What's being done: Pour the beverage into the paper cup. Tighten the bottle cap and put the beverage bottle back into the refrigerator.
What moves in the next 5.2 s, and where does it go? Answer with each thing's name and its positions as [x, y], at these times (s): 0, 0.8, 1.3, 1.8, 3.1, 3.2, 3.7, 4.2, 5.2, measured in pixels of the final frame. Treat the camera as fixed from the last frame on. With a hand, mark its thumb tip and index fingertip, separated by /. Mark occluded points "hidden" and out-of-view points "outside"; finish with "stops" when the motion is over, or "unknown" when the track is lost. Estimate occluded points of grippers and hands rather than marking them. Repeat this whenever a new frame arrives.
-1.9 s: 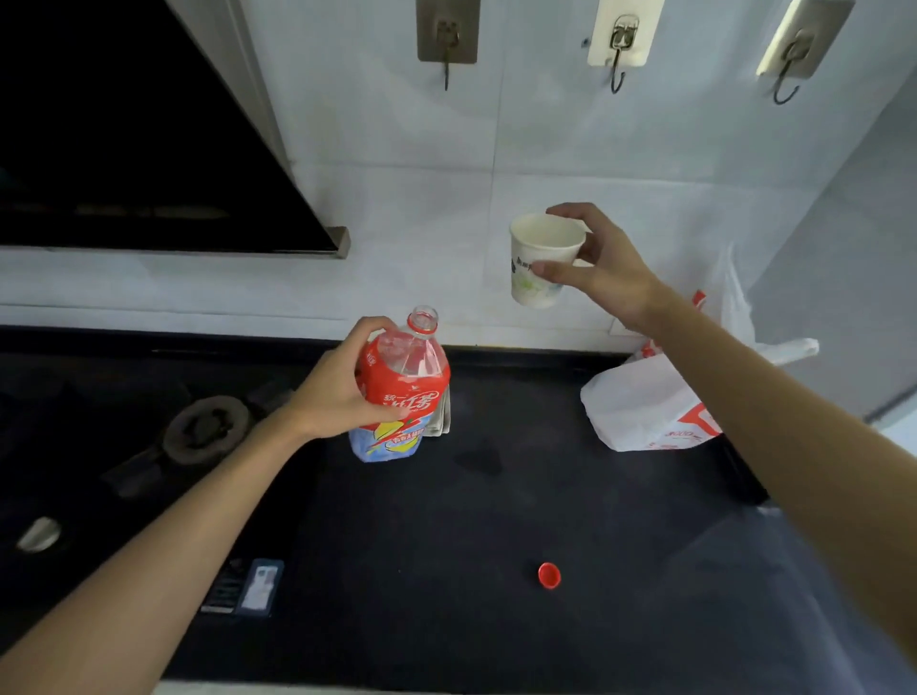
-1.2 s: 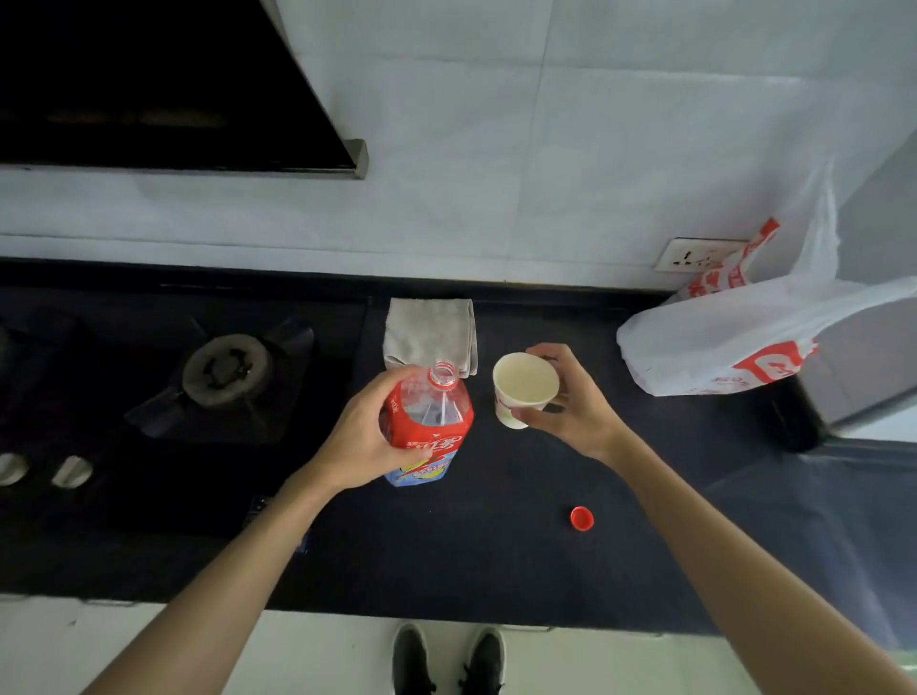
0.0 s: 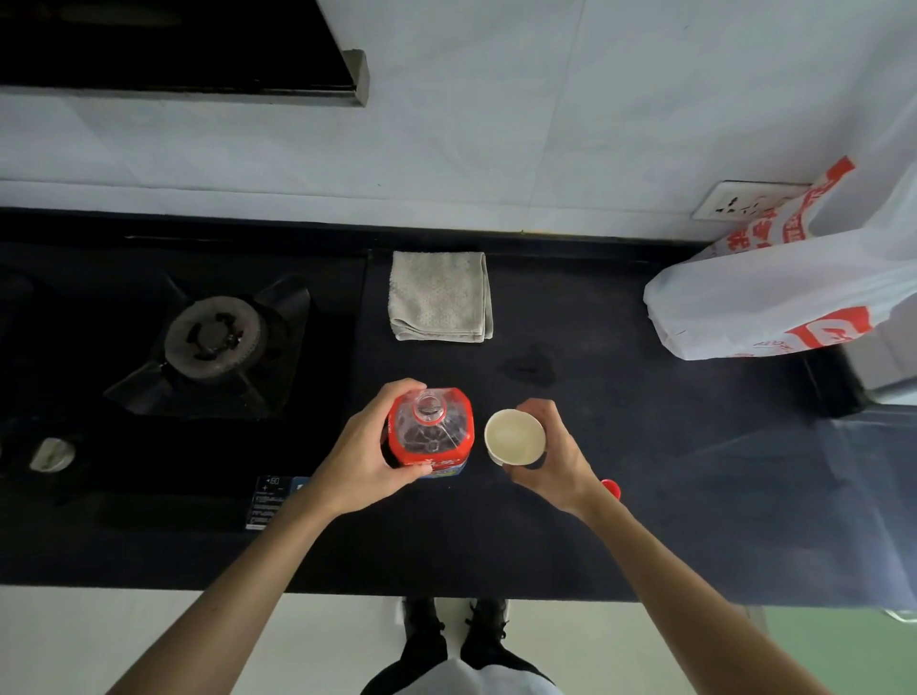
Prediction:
red bottle cap: [610, 490] [610, 490] [607, 491] [542, 381] [426, 403] [423, 401] [425, 410] [426, 414] [424, 405]
right hand: [505, 473]/[519, 414] [594, 486]/[610, 423] [593, 504]/[600, 476] [527, 389]/[536, 379] [401, 416]/[416, 378] [389, 407]/[422, 371] [407, 416]/[403, 386] [430, 407]/[393, 386] [427, 411]/[461, 395]

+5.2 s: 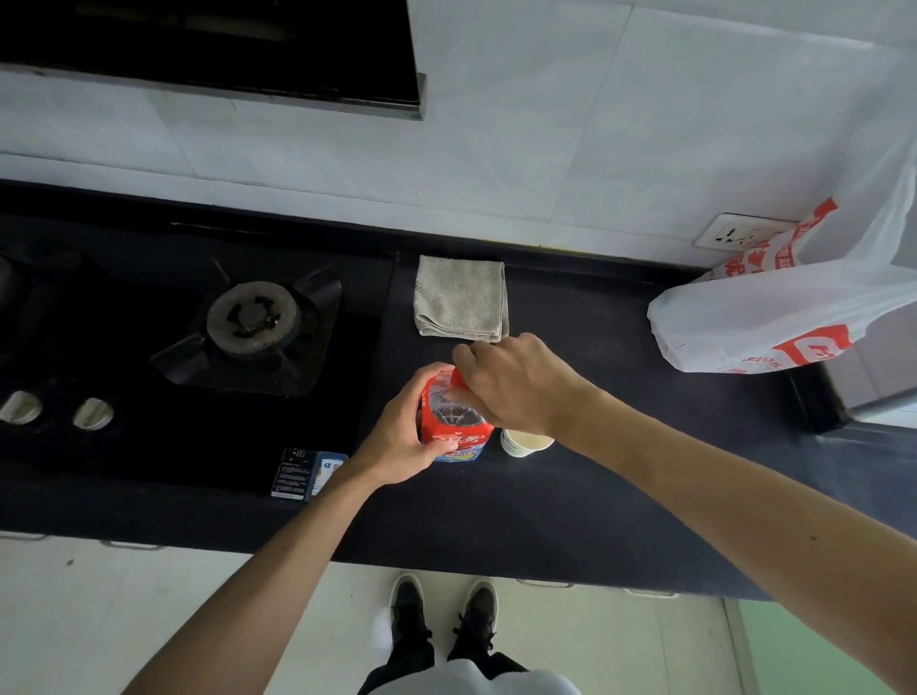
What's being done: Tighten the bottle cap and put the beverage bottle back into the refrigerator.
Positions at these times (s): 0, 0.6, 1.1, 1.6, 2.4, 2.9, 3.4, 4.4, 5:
iced tea bottle with red label: [456, 420] [458, 415] [430, 390] [375, 202] [173, 439] hidden hidden hidden hidden
red bottle cap: [460, 378] [467, 378] [437, 336] [391, 36] outside hidden hidden hidden hidden
left hand: [459, 441]/[453, 362] [457, 446]/[453, 367] [431, 426]/[413, 336] [236, 202]/[334, 233] outside/[193, 434] unknown
right hand: [461, 385]/[493, 372] [459, 439]/[461, 369] [426, 411]/[430, 335] [386, 215]/[395, 84] [158, 446]/[22, 179] unknown

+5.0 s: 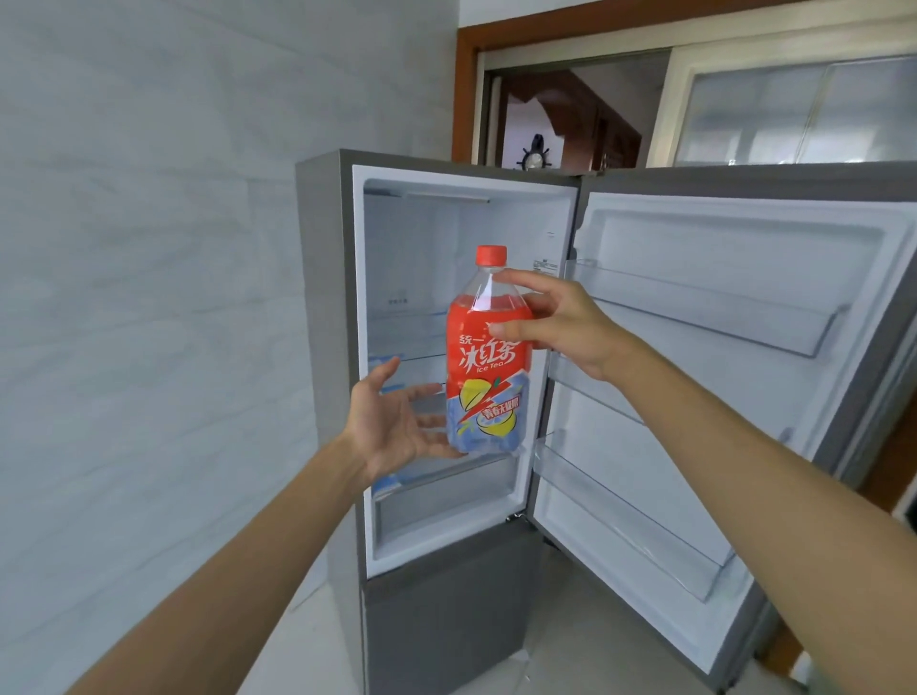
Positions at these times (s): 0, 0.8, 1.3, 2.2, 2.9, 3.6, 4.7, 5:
iced tea bottle with red label: [487, 358] [473, 299] [471, 282] [428, 284] [417, 299] stops
red bottle cap: [491, 255] [477, 233] [475, 225] [428, 239] [417, 257] stops
left hand: [406, 360]/[447, 390] [415, 310]/[447, 336] [424, 296]/[448, 315] [391, 302]/[405, 315] [387, 313]/[398, 322] [389, 311]/[397, 320] [430, 341]/[414, 319] [443, 348]/[428, 327]
right hand: [494, 329]/[490, 277] [478, 279]/[480, 250] [475, 263]/[478, 241] [432, 272]/[423, 253] [421, 289]/[415, 270] [417, 288]/[412, 271] [463, 336]/[467, 315] [480, 346]/[484, 324]

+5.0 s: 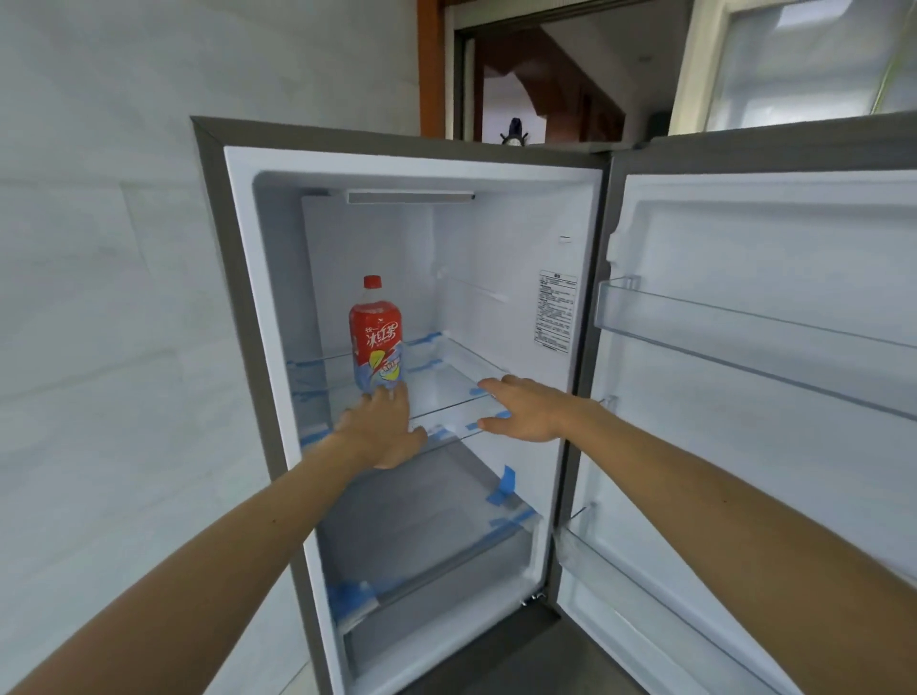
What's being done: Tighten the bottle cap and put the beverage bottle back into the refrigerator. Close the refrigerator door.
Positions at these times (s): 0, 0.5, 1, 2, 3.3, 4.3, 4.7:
gray upper refrigerator door: [767, 416] [767, 416] [767, 416] [767, 416] [700, 445] [733, 516] [646, 562]
left hand: [421, 429]/[397, 392] [451, 497]/[413, 453] [497, 690]/[442, 616] outside outside outside outside/[871, 553]
right hand: [478, 422]/[481, 381] [533, 482]/[526, 423] [640, 676]/[605, 566] outside outside outside outside

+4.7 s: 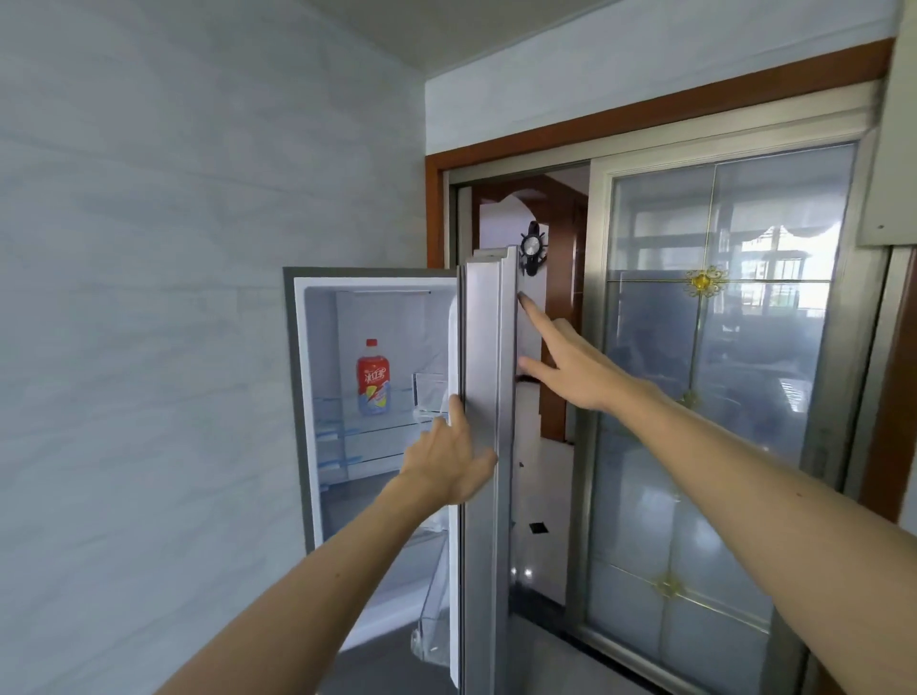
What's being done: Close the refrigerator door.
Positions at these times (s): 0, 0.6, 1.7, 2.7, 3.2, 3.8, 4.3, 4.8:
gray upper refrigerator door: [483, 480] [424, 457] [435, 396] [415, 382] [404, 376] [408, 400] stops
left hand: [491, 449]/[460, 398] [387, 413]/[351, 378] [354, 374]/[308, 357] [326, 370]/[292, 348] [324, 375]/[283, 349] [335, 402]/[292, 371] [385, 442]/[362, 396] [446, 455]/[433, 412]
right hand: [518, 355]/[523, 287] [385, 351]/[382, 288] [334, 338]/[341, 300] [316, 328]/[321, 299] [315, 328]/[319, 299] [338, 364]/[331, 332] [409, 431]/[406, 393] [487, 444]/[493, 403]

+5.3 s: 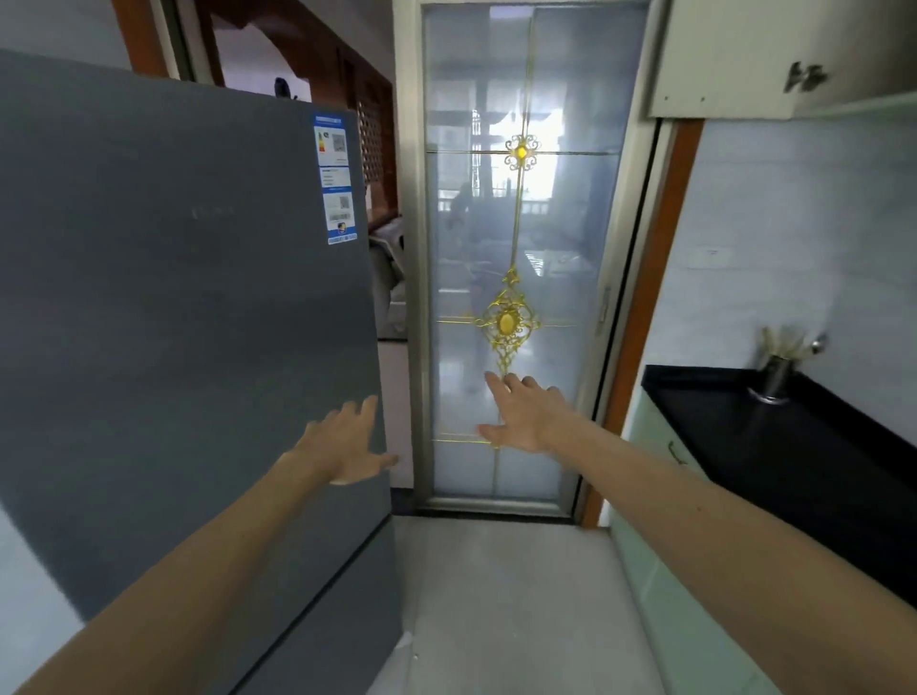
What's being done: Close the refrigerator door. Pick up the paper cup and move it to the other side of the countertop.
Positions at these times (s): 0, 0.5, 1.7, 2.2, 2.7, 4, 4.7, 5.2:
left hand: [401, 452]/[374, 391] [653, 482]/[624, 409] unknown
right hand: [476, 425]/[488, 371] [753, 490]/[782, 422] unknown

